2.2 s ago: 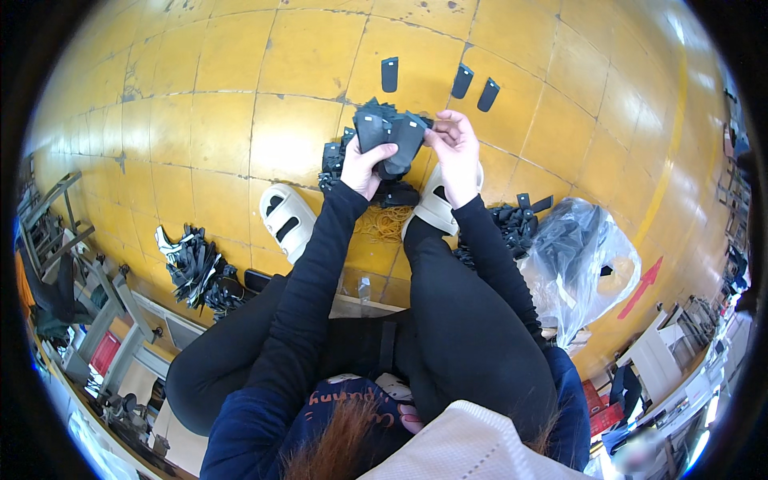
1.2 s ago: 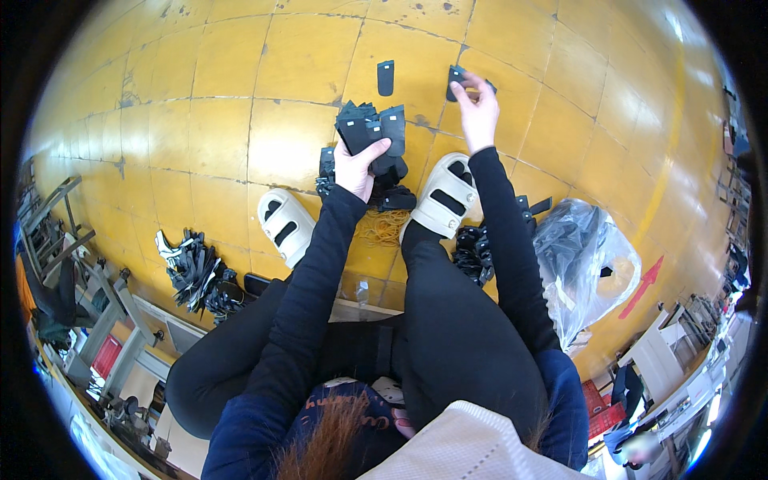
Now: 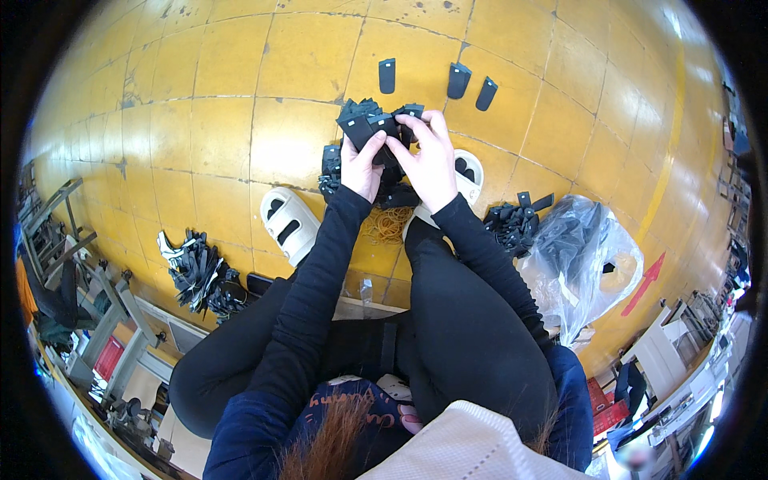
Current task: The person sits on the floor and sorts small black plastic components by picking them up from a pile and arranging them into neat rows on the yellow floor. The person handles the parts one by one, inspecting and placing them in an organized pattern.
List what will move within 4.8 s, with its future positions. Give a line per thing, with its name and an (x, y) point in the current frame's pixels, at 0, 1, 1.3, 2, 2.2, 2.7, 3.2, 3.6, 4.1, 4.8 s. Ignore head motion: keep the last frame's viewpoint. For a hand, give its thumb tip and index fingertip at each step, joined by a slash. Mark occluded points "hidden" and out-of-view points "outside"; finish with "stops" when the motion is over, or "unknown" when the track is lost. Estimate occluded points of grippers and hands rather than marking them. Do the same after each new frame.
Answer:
bunch of black plastic pieces: (366, 127) (371, 129) (371, 129) (367, 120) (360, 122) (359, 123) (330, 113) (321, 107) (341, 118) (307, 120)
small stack of black plastic pieces: (408, 118) (446, 114) (425, 113) (406, 127) (424, 126) (520, 121) (446, 82) (349, 75) (342, 80) (342, 80)
black plastic piece with label: hidden hidden hidden hidden hidden hidden hidden hidden (350, 130) (360, 98)
left hand: (379, 133)/(370, 119) (386, 142)/(386, 121) (386, 141)/(388, 121) (391, 132)/(378, 114) (385, 131)/(379, 118) (348, 121)/(371, 115) (309, 115)/(338, 100) (310, 112)/(322, 95) (349, 123)/(340, 106) (288, 126)/(312, 109)
right hand: (393, 141)/(403, 127) (445, 124)/(439, 117) (419, 129)/(422, 122) (406, 141)/(410, 135) (434, 131)/(440, 131) (520, 123)/(528, 122) (444, 91)/(442, 78) (355, 81)/(353, 69) (362, 122)/(368, 114) (369, 95)/(369, 85)

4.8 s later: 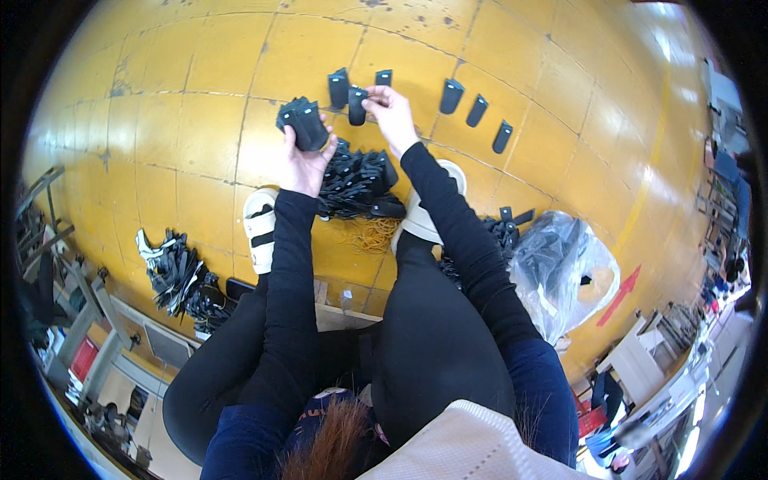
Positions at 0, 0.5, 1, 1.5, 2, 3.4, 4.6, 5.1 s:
bunch of black plastic pieces: (302, 124) (329, 134) (352, 134) (374, 135) (364, 136) (359, 136) (358, 135) (385, 150)
black plastic piece with label: (356, 106) (491, 144) (505, 136) (505, 136) (505, 136) (505, 136) hidden hidden
black plastic piece with label: hidden hidden hidden hidden (398, 144) (498, 156) (500, 144) (504, 137)
left hand: (282, 128)/(307, 113) (310, 133)/(339, 125) (342, 134)/(362, 126) (370, 144)/(372, 126) (367, 143)/(362, 122) (362, 141)/(361, 124) (359, 142)/(359, 128) (382, 157)/(390, 144)
right hand: (364, 104)/(365, 94) (497, 144)/(502, 136) (457, 135)/(460, 123) (390, 151)/(400, 140) (399, 150)/(401, 132) (501, 155)/(507, 150) (502, 151)/(507, 146) (418, 143)/(418, 134)

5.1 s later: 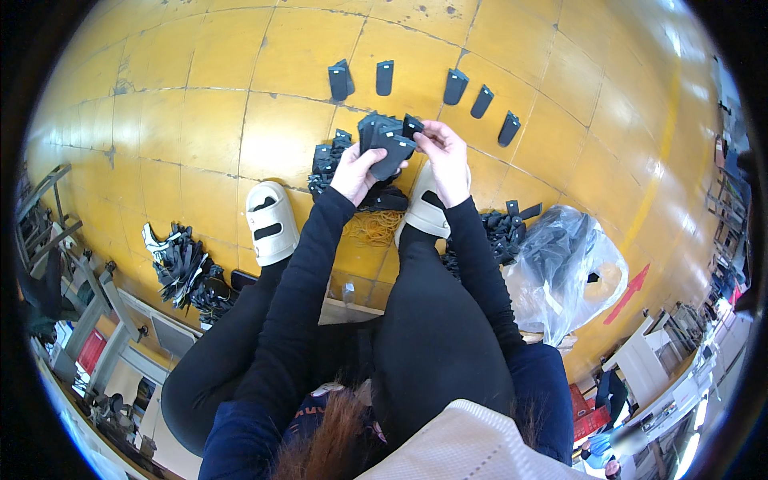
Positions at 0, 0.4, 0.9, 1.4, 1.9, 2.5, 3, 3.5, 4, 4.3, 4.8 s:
bunch of black plastic pieces: (384, 143) (309, 121) (285, 121) (291, 117) (314, 118) (327, 120) (348, 123) (363, 124) (349, 121) (350, 117) (341, 117)
left hand: (381, 150)/(390, 137) (310, 127)/(316, 115) (284, 128)/(290, 115) (290, 125)/(296, 115) (311, 125)/(319, 117) (325, 128)/(333, 117) (354, 135)/(354, 118) (354, 127)/(364, 119) (353, 124)/(354, 113) (358, 120)/(353, 110) (352, 121)/(345, 109)
right hand: (419, 135)/(418, 126) (344, 111)/(338, 92) (328, 129)/(333, 93) (363, 110)/(379, 79) (422, 106)/(449, 86) (459, 114)/(485, 103) (396, 123)/(398, 110) (379, 135)/(384, 123) (379, 143)/(387, 137) (380, 152)/(385, 147) (388, 132)/(391, 126)

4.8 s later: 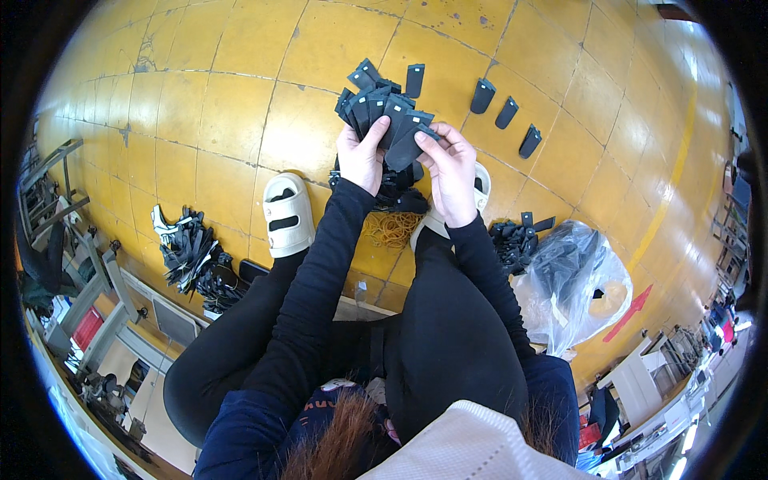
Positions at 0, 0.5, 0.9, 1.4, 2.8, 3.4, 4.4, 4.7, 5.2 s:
bunch of black plastic pieces: (374, 114) (379, 115) (370, 115) (404, 127) (383, 116) (383, 116) (382, 124) (384, 122) (398, 130)
black plastic piece with label: (408, 144) (420, 136) (432, 132) (435, 118) (422, 133) (444, 131) (509, 132) (572, 166) (552, 168)
left hand: (385, 119)/(378, 107) (397, 124)/(384, 107) (386, 122)/(373, 106) (414, 142)/(407, 119) (395, 125)/(388, 109) (398, 126)/(387, 107) (396, 134)/(382, 114) (397, 132)/(385, 112) (412, 140)/(402, 121)
right hand: (422, 135)/(424, 128) (443, 130)/(436, 117) (448, 130)/(446, 116) (441, 123)/(440, 109) (420, 136)/(427, 116) (438, 131)/(438, 129) (504, 133)/(521, 115) (567, 168)/(580, 158) (562, 173)/(571, 170)

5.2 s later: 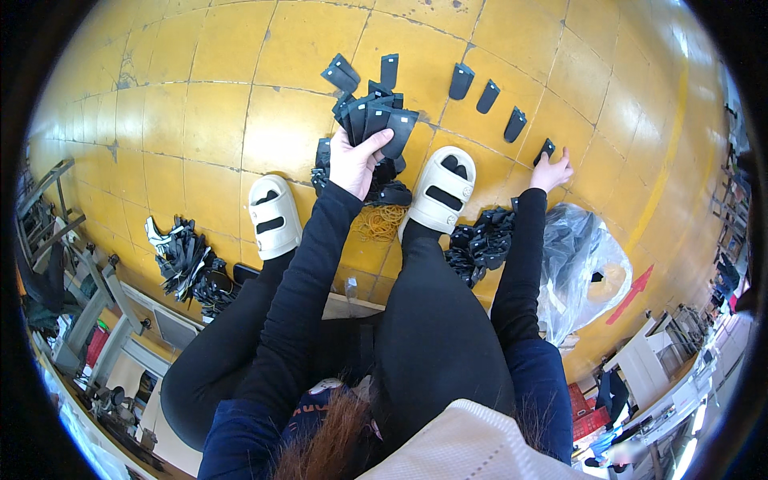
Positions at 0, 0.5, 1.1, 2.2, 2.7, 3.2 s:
bunch of black plastic pieces: (374, 122) (392, 123) (395, 127) (380, 124) (361, 114) (373, 119)
black plastic piece with label: (400, 132) (421, 137) (452, 126) (518, 126) stops
black plastic piece with label: hidden hidden hidden (430, 122) (395, 71) (393, 71)
left hand: (389, 132)/(378, 113) (400, 130)/(398, 116) (391, 130)/(396, 119) (376, 125)/(383, 118) (358, 115)/(368, 111) (368, 119)/(379, 115)
right hand: (554, 157)/(564, 152) (429, 138)/(431, 134) (461, 127)/(463, 116) (433, 127)/(434, 117) (405, 74)/(409, 64) (422, 108)/(420, 101)

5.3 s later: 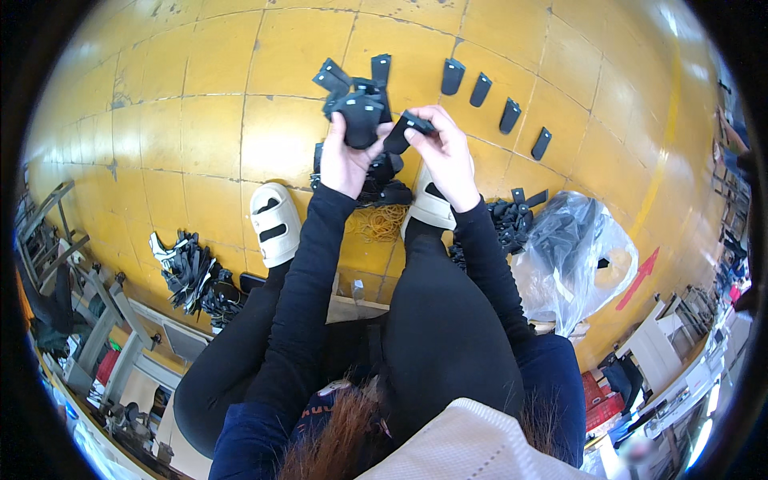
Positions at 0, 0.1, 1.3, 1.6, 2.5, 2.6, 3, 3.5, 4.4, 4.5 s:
bunch of black plastic pieces: (356, 114) (356, 112) (350, 111) (352, 114) (370, 119) (376, 123) (374, 126) (370, 127) (362, 120) (363, 120)
black plastic piece with label: (406, 131) (415, 126) (420, 38) stops
black plastic piece with label: hidden hidden hidden (363, 120) (426, 113) (433, 112) stops
black plastic piece with label: hidden hidden hidden hidden (384, 125) (390, 128) (389, 131) (388, 131) (510, 112) (509, 112)
left hand: (339, 112)/(371, 106) (330, 110)/(364, 104) (337, 111)/(359, 104) (352, 116)/(358, 105) (371, 120)/(375, 107) (377, 122)/(382, 109) (375, 123)/(383, 112) (374, 125)/(376, 114) (362, 119)/(365, 106) (362, 119)/(365, 107)
right hand: (411, 138)/(410, 121) (418, 131)/(419, 113) (416, 36)/(426, 26) (377, 117)/(379, 113) (407, 125)/(413, 103) (402, 131)/(410, 105) (406, 127)/(413, 112) (400, 132)/(411, 123) (512, 118)/(524, 118) (510, 117)/(523, 117)

